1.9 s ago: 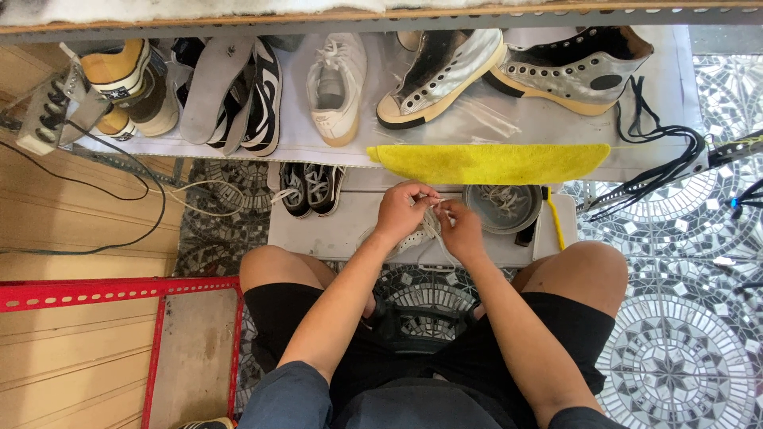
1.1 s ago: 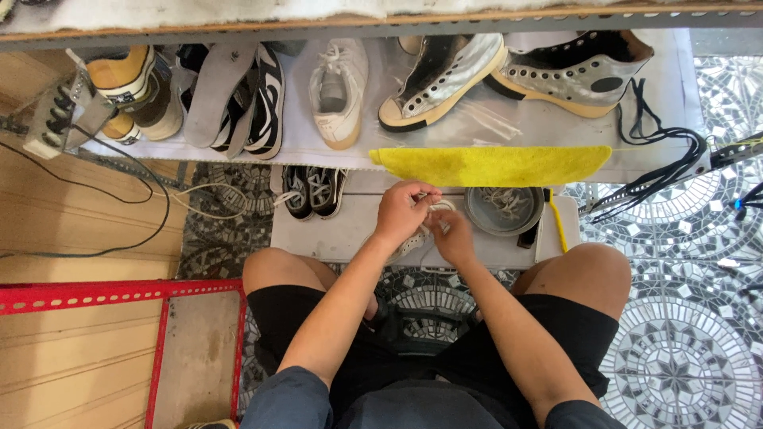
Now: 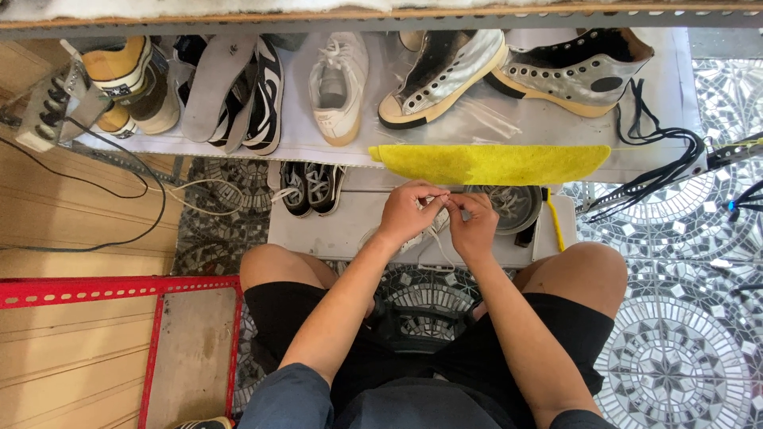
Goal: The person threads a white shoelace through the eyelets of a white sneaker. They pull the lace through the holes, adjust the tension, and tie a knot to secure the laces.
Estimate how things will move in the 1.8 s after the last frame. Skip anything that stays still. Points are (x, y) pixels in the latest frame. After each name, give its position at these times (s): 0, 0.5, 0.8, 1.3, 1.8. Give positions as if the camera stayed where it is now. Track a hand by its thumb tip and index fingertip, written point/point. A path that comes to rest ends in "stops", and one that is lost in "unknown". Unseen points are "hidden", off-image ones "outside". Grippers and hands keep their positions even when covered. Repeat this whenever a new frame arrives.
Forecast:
left hand: (446, 198)/(448, 193) (423, 216)/(422, 196) (424, 245)/(399, 217) (424, 244)/(407, 222) (422, 246)/(410, 226)
right hand: (446, 197)/(448, 198) (449, 197)/(453, 198) (443, 196)/(448, 199) (454, 191)/(457, 197) (476, 177)/(477, 181)

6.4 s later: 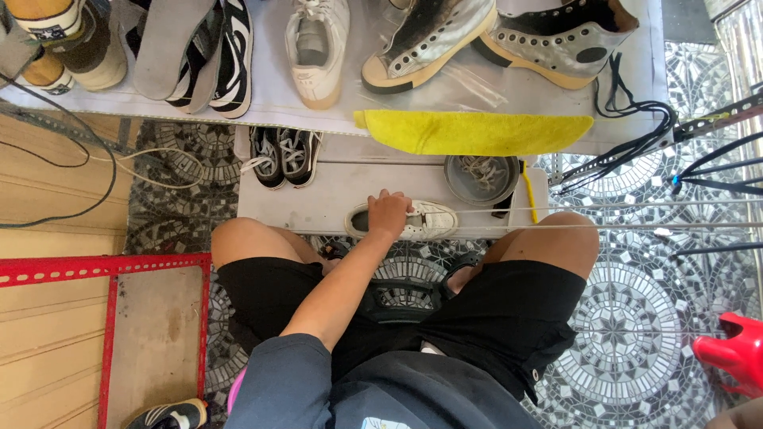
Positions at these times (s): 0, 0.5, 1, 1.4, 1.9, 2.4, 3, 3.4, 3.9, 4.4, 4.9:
white low-top sneaker: (402, 220) (389, 218) (388, 226) (387, 224) (389, 223) (384, 223) (382, 224) (382, 225) (377, 217) stops
white shoelace: hidden hidden (564, 238) (442, 238) (418, 220) (410, 227) (409, 229) (410, 229) (404, 231) stops
left hand: (406, 209)/(411, 213) (393, 210)/(395, 212) (404, 221)/(402, 218) (395, 220)/(397, 212) (402, 237)/(393, 205) (395, 244)/(392, 210) (396, 245)/(391, 210) (399, 249)/(395, 208) (381, 232)/(393, 206) stops

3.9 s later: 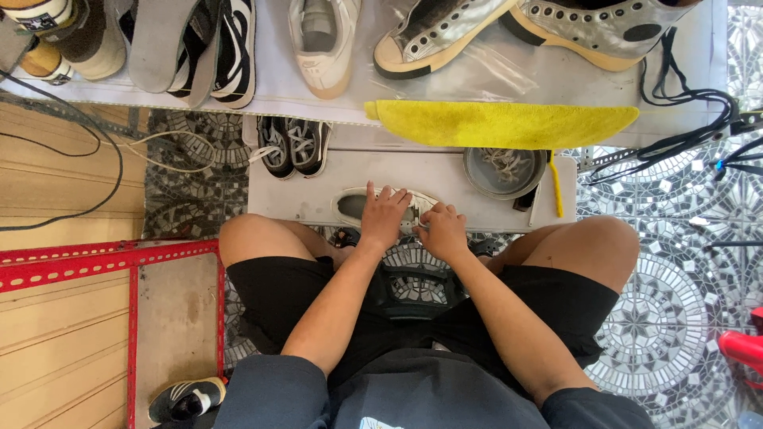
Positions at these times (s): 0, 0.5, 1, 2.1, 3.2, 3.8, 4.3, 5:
left hand: (396, 223)/(408, 196) (396, 229)/(408, 196) (394, 224)/(408, 196) (416, 230)/(412, 205) (413, 212)/(408, 218) (413, 214)/(409, 220) (415, 230)/(404, 193) (420, 230)/(409, 193)
right hand: (416, 230)/(423, 225) (416, 228)/(423, 225) (419, 227)/(424, 231) (424, 231)/(427, 238) (422, 216)/(421, 224) (423, 213)/(420, 218) (423, 218)/(424, 225) (433, 215)/(436, 221)

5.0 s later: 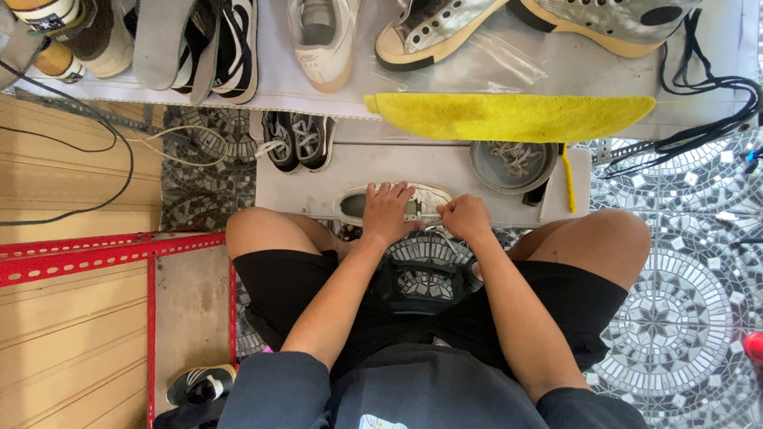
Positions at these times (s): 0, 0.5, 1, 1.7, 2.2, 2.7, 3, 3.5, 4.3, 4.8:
white low-top sneaker: (395, 204) (399, 208) (400, 209) (401, 208) (400, 209) (397, 211) (392, 208) (389, 207) (390, 215) (390, 220)
white shoelace: (432, 218) (436, 218) (438, 217) (441, 218) (442, 218) (449, 214) (459, 206) (487, 183) (422, 185) (413, 186)
left hand: (426, 225)/(415, 187) (428, 225)/(421, 196) (431, 224)/(426, 200) (430, 222)/(425, 197) (431, 219)/(424, 199) (427, 221)/(417, 190) (424, 209)/(399, 181) (394, 191)/(393, 193) (394, 195)/(380, 181) (383, 187)/(376, 173)
right hand: (440, 209)/(443, 216) (446, 207)/(446, 213) (446, 207)/(448, 213) (448, 210)/(452, 218) (449, 208)/(452, 216) (472, 218)/(476, 232) (513, 212)/(517, 235) (566, 162)/(557, 196) (438, 197)/(437, 195) (453, 173)/(452, 199)

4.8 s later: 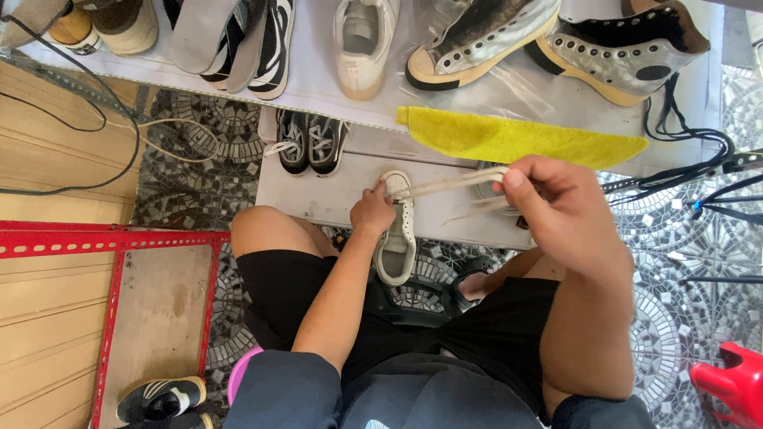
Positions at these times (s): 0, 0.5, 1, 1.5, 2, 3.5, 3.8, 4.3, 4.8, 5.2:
white low-top sneaker: (396, 228) (394, 233) (396, 232) (416, 189) (416, 198) (500, 294) stops
white shoelace: (463, 182) (465, 193) (484, 160) (507, 166) (479, 212) (568, 194) (609, 137) (620, 104) (636, 142) (527, 150)
left hand: (390, 196)/(382, 182) (395, 211)/(388, 181) (395, 205)/(392, 181) (413, 163)/(385, 154) (409, 206)/(396, 181) (609, 214)/(636, 212) (761, 104)/(745, 102) unknown
right hand: (506, 172)/(498, 197) (477, 185)/(471, 195) (539, 143)/(517, 150) (548, 198)/(535, 184) (510, 216)/(505, 218) (579, 144)/(554, 93) (551, 182)/(529, 175) (529, 131)/(522, 132) (630, 54)/(624, 44) (483, 170)/(482, 161)

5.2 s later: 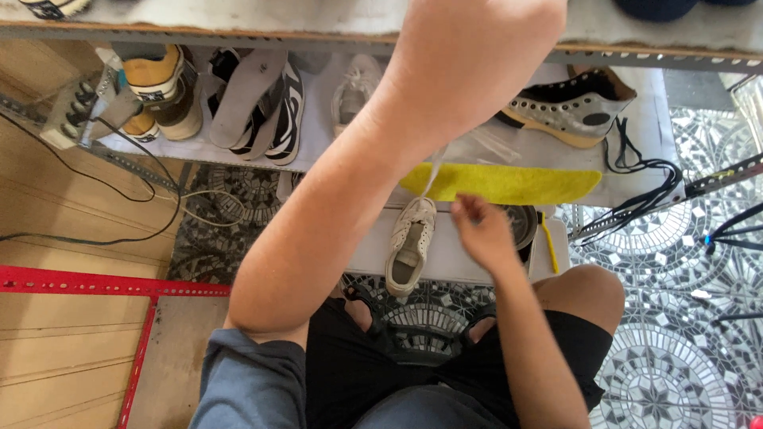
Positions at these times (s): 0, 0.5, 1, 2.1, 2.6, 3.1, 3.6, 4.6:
white low-top sneaker: (410, 245) (410, 245) (410, 245) (410, 245) (410, 245) (410, 245) (410, 245) (385, 237)
white shoelace: (433, 170) (467, 321) (440, 243) (345, 214) (434, 226) (432, 226) (379, 277) (383, 239)
left hand: (527, 46)/(518, 62) (464, 219)/(522, 202) (402, 247)/(402, 241) (102, 181)/(113, 177) (396, 237)/(394, 234) (404, 232)/(402, 237) (441, 257)/(441, 263) (375, 239)/(359, 224)
right hand: (451, 207)/(453, 202) (438, 235)/(439, 235) (483, 242)/(456, 257) (471, 222)/(471, 212) (456, 225)/(456, 206) (431, 224)/(431, 197) (412, 203)/(395, 182) (420, 235)/(425, 225)

